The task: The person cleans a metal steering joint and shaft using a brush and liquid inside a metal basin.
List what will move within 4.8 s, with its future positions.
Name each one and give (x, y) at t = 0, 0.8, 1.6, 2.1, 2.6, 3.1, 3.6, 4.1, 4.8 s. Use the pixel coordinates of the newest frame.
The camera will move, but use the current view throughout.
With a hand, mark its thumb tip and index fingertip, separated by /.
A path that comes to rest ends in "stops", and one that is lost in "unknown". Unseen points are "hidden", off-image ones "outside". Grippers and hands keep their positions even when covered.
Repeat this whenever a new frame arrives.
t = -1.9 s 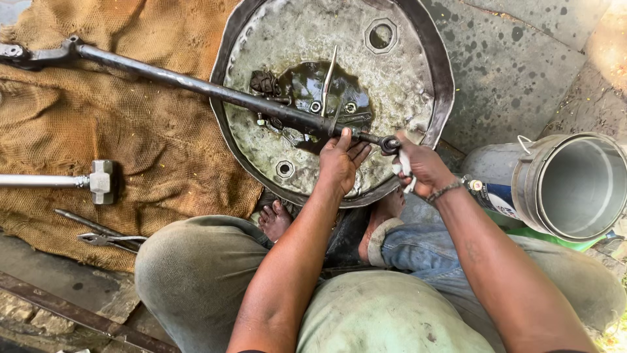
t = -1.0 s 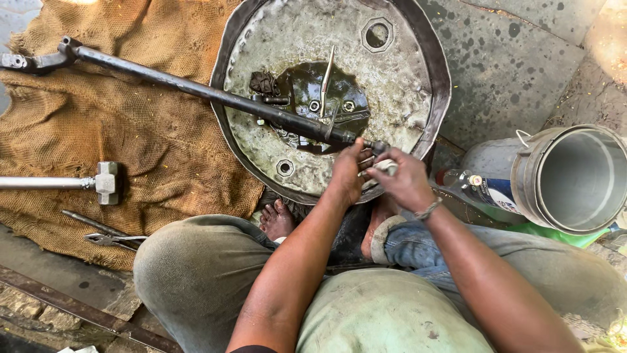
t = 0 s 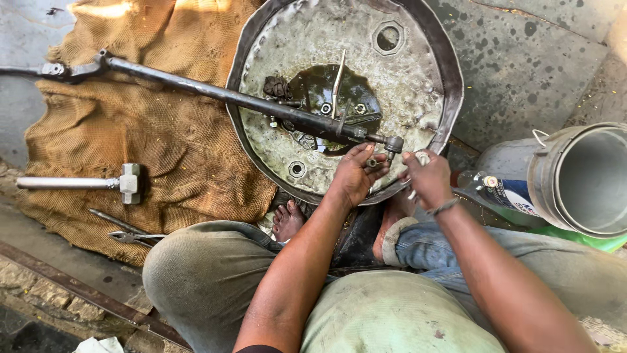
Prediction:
metal steering ball joint: (392, 144) (389, 134) (372, 126) (377, 127) stops
small white rag: (419, 163) (404, 139) (394, 135) (392, 145) (394, 150) (390, 145) (397, 135) (399, 136) (397, 144)
small metal nut: (372, 163) (327, 146) (318, 149) stops
left hand: (367, 145)/(372, 145) (323, 124)/(323, 126) (313, 127)/(317, 123) stops
right hand: (400, 158)/(404, 156) (384, 136)/(390, 137) (381, 132)/(384, 123) (383, 124)/(384, 127) (385, 129)/(378, 133) (381, 132)/(384, 134) (381, 137)/(386, 123) (386, 140)/(388, 122) (388, 130)/(386, 133)

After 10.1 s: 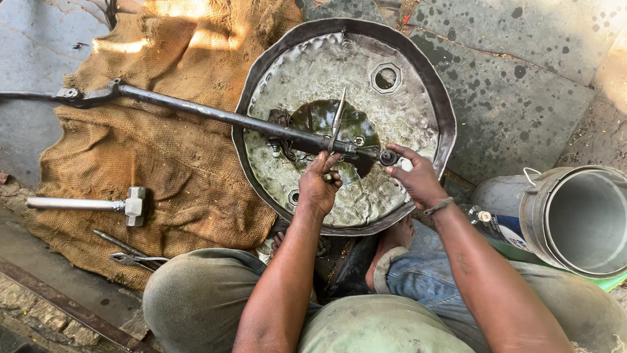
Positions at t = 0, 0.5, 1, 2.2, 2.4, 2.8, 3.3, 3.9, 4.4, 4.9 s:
small white rag: (404, 166) (400, 173) (398, 176) (405, 176) (406, 163) (405, 161) (406, 163) (402, 181) (404, 173) (407, 167)
right hand: (387, 169)/(389, 149) (388, 160)/(390, 155) (387, 155)/(389, 161) (396, 154)/(398, 156) (386, 167)/(391, 154) (388, 161)/(389, 151) (389, 164)/(393, 151) (392, 156)/(388, 167) (392, 160)/(393, 158) (391, 165)/(391, 154)

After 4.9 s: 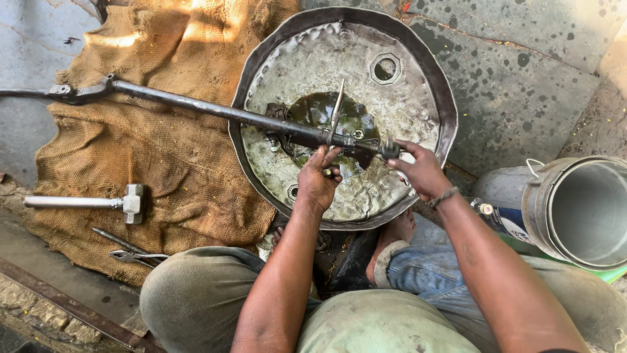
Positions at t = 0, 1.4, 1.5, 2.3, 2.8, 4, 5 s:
metal steering ball joint: (387, 150) (375, 152) (363, 150) hidden hidden hidden hidden
small white rag: (406, 160) (398, 174) (392, 172) (376, 195) (336, 240) stops
small metal nut: (328, 172) (328, 173) (328, 174) (328, 168) (323, 169) (307, 183) (301, 188)
left hand: (320, 149)/(326, 145) (320, 150)/(327, 147) (320, 150)/(327, 146) (322, 165)/(328, 158) (315, 169)/(320, 162) (310, 177)/(307, 174) (301, 182)/(299, 180)
right hand: (390, 158)/(389, 147) (387, 151)/(381, 154) (380, 153)/(375, 155) (371, 173)/(363, 177) (345, 213)/(346, 204) (359, 171)/(362, 166) (369, 157)/(363, 136)

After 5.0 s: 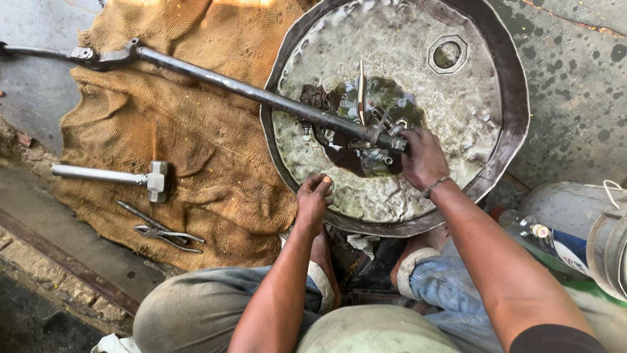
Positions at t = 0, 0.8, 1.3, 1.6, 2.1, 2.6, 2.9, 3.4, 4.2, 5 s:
metal steering ball joint: hidden (344, 179) (332, 172) (323, 168) (321, 165) (325, 170) (322, 171) (325, 173) (363, 193) hidden
small metal nut: (328, 186) (347, 187) (359, 188) stops
dark scrubbing wad: (312, 96) (312, 96) (312, 96) (312, 96) (312, 96) (312, 96) (321, 105) (342, 132) (379, 179) (381, 183)
left hand: (328, 180)/(326, 177) (348, 187)/(343, 181) (320, 172)/(331, 180) (309, 165)/(320, 171) (312, 167)/(322, 173) (316, 167)/(325, 166) (320, 169)/(317, 167) (317, 169)/(324, 167) (366, 178)/(368, 185) (375, 180)/(375, 180)
right hand: (407, 159)/(403, 135) (351, 199)/(344, 181) (367, 140)/(376, 131) (342, 143)/(342, 133) (351, 149)/(348, 151) (367, 124)/(368, 130) (326, 130)/(325, 122) (365, 142)/(357, 130) (377, 175)/(375, 179) (378, 178)/(376, 189)

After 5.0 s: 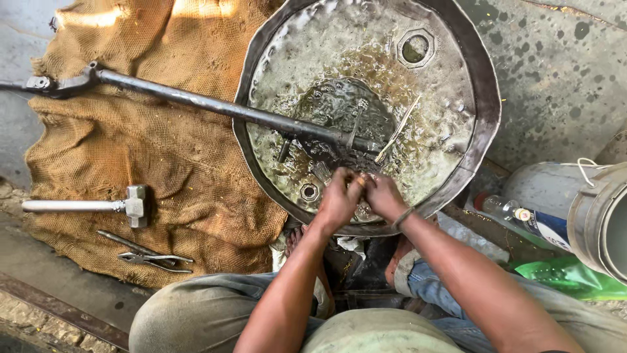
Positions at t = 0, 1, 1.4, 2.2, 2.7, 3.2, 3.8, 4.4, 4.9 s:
metal steering ball joint: hidden (352, 193) (358, 177) (356, 178) (336, 164) (353, 191) (363, 188) (335, 172) (335, 166)
dark scrubbing wad: (366, 182) (381, 184) (403, 182) (360, 184) (380, 164) (371, 164) (364, 154) (338, 160) hidden
left hand: (359, 181)/(360, 180) (346, 181)/(352, 182) (352, 190)/(356, 172) (328, 163)/(332, 150) (315, 138)/(333, 131) (347, 154)/(354, 151) (360, 200)/(346, 172) (313, 135)/(335, 139) (304, 134)/(335, 137)
right hand: (363, 177)/(363, 188) (371, 182)/(367, 174) (388, 165)/(382, 162) (368, 158)/(354, 163) (388, 148)/(385, 119) (378, 144)/(374, 130) (357, 136)/(355, 135) (347, 170)/(346, 153) (325, 158)/(332, 157)

